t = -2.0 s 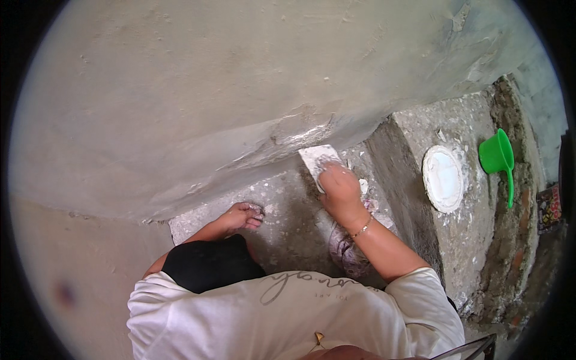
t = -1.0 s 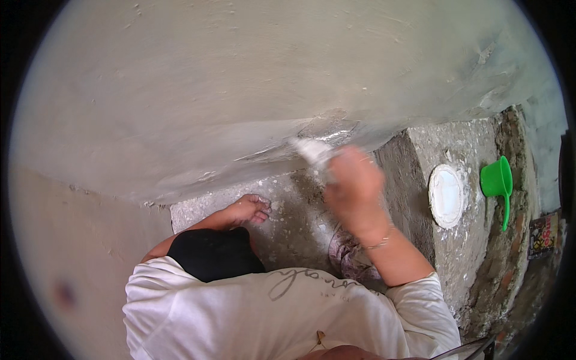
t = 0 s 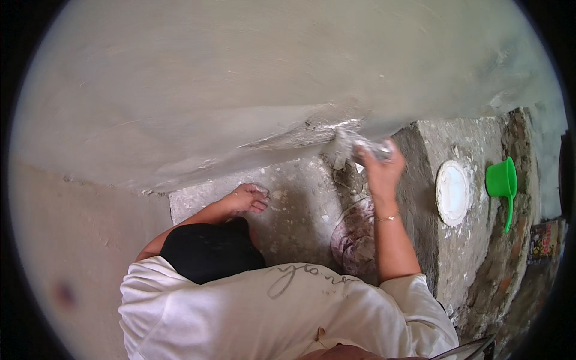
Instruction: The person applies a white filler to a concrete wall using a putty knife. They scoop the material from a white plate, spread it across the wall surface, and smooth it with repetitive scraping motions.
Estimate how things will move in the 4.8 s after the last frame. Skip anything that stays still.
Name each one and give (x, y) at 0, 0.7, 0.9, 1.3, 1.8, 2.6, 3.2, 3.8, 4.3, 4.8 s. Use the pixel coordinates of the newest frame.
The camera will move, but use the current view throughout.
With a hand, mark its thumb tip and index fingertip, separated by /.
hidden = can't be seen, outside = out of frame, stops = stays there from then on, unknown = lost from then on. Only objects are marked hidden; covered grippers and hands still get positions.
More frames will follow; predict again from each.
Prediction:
flat metal putty knife: (358, 146) (331, 165) (331, 143) (355, 139) (411, 206) (482, 208) (474, 192) (462, 180) (473, 179) (460, 174)
left hand: (264, 195)/(267, 195) (271, 191)/(273, 191) (270, 191)/(273, 190) (271, 190)/(274, 191) (275, 191)/(278, 187) (454, 179)/(444, 173) (424, 190)/(415, 190) (428, 195)/(420, 196) stops
right hand: (358, 150)/(365, 146) (344, 168)/(345, 158) (340, 147)/(338, 140) (365, 166)/(366, 155) (427, 219)/(424, 213) (487, 228)/(494, 219) (483, 198)/(485, 190) (464, 190)/(463, 185) (467, 188)/(468, 187) (462, 186)/(460, 185)

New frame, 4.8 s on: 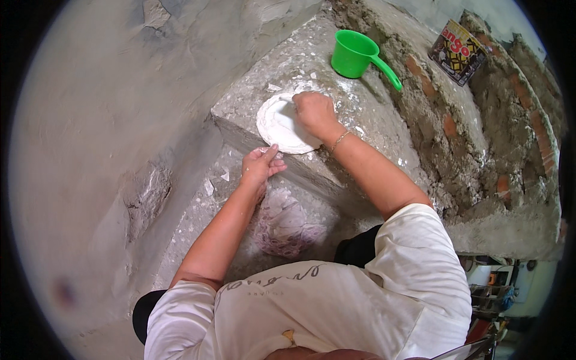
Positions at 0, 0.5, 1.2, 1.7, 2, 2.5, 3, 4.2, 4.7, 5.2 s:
flat metal putty knife: (289, 101) (272, 112) (270, 116) (276, 103) (271, 124) (305, 106) (312, 98) (199, 179) (169, 209) (162, 218)
left hand: (276, 146)/(274, 151) (273, 145)/(272, 148) (272, 146)/(273, 148) (272, 146)/(273, 148) (271, 145)/(272, 147) (274, 145)/(274, 147) (281, 146)/(281, 147) (179, 262)/(180, 259) (197, 261)/(199, 259) (193, 260)/(197, 258)
right hand: (301, 107)/(301, 107) (280, 116)/(283, 114) (282, 119)/(276, 115) (285, 107)/(278, 100) (283, 122)/(274, 118) (314, 106)/(314, 99) (314, 95)/(318, 89) (204, 185)/(197, 173) (176, 229)/(170, 205) (167, 230)/(160, 206)

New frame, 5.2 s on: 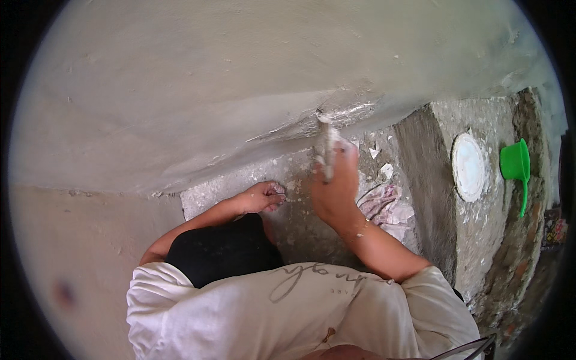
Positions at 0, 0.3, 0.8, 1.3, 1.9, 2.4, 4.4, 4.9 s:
flat metal putty knife: (326, 148) (323, 130) (331, 160) (287, 166) (320, 164) (315, 158) (298, 174) (283, 180)
left hand: (282, 196)/(284, 196) (286, 196)/(287, 196) (281, 197)/(283, 198) (281, 198)/(285, 198) (279, 198)/(281, 199) (281, 199)/(282, 198) (266, 186)/(272, 187) (270, 184)/(281, 176)
right hand: (319, 163)/(336, 136) (307, 148)/(333, 122) (316, 177)/(334, 142) (283, 190)/(291, 154) (317, 179)/(322, 152) (322, 175)/(326, 150) (313, 193)/(308, 171) (305, 184)/(306, 165)

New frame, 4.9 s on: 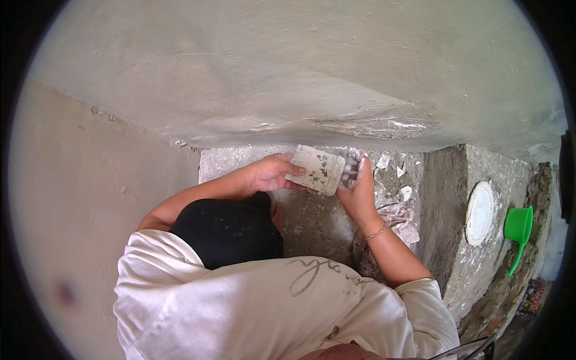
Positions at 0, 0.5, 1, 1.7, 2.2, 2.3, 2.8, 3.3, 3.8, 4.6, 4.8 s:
flat metal putty knife: (316, 169) (330, 163) (347, 134) (303, 136) (310, 153) (301, 134) (326, 159) (417, 151) (395, 146) (356, 133) (406, 130)
left hand: (303, 170)/(314, 165) (305, 171)/(315, 161) (323, 150)/(322, 158) (316, 170)/(314, 175) (316, 171)/(313, 176) (319, 171)/(316, 175) (315, 173)/(313, 176) (313, 172)/(312, 176) (313, 172)/(310, 175) (322, 172)/(318, 176) (314, 172)/(311, 176)
right hand: (336, 180)/(344, 163) (342, 175)/(341, 162) (355, 138)/(361, 136) (327, 157)/(330, 151) (339, 171)/(342, 165) (329, 154)/(333, 148) (350, 173)/(357, 172) (413, 163)/(418, 162) (397, 161)/(403, 155) (374, 147)/(377, 149) (413, 150)/(419, 148)

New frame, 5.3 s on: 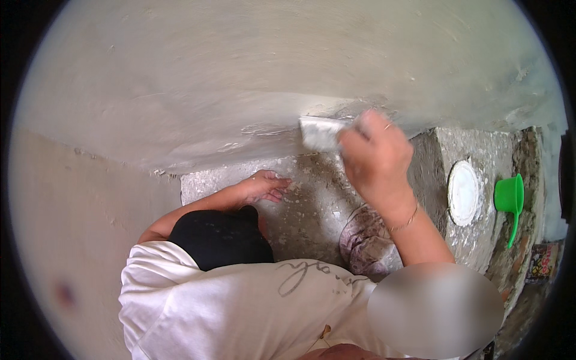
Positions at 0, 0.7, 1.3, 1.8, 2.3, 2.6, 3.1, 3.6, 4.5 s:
flat metal putty knife: (324, 134) (255, 154) (269, 127) (250, 140) (321, 115) (296, 168) (285, 165) (266, 169) (236, 155)
right hand: (343, 153)/(344, 147) (284, 164)/(275, 156) (285, 147)/(276, 135) (267, 161)/(261, 147) (336, 143)/(329, 128) (315, 176)/(315, 174) (309, 177)/(300, 169) (295, 178)/(282, 171) (257, 175)/(253, 167)

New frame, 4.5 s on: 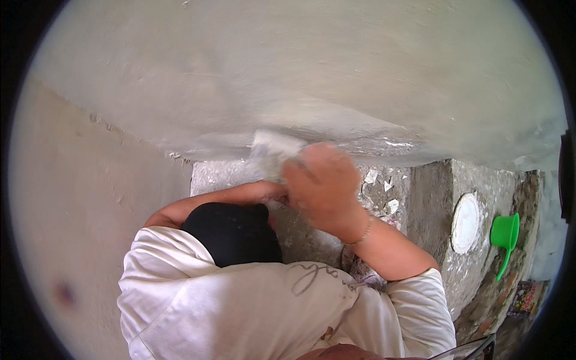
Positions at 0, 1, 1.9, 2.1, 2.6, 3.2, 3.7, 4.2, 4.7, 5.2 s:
flat metal putty knife: (275, 156) (412, 155) (381, 154) (419, 157) (360, 156) (402, 142) (497, 225) (503, 269) (498, 266) (499, 273)
left hand: (299, 187)/(296, 193) (303, 190)/(298, 193) (307, 191)/(302, 194) (303, 191)/(298, 195) (311, 190)/(307, 194) (324, 195)/(318, 198) (340, 209)/(335, 201) (436, 289)/(459, 278) (456, 353)/(466, 342) (447, 351)/(457, 341)
right hand: (293, 180)/(292, 172) (422, 176)/(426, 174) (383, 168)/(383, 165) (422, 173)/(426, 174) (381, 163)/(384, 161) (418, 156)/(421, 150) (498, 236)/(505, 239) (499, 275)/(504, 277) (497, 275)/(503, 273) (498, 278)/(503, 279)

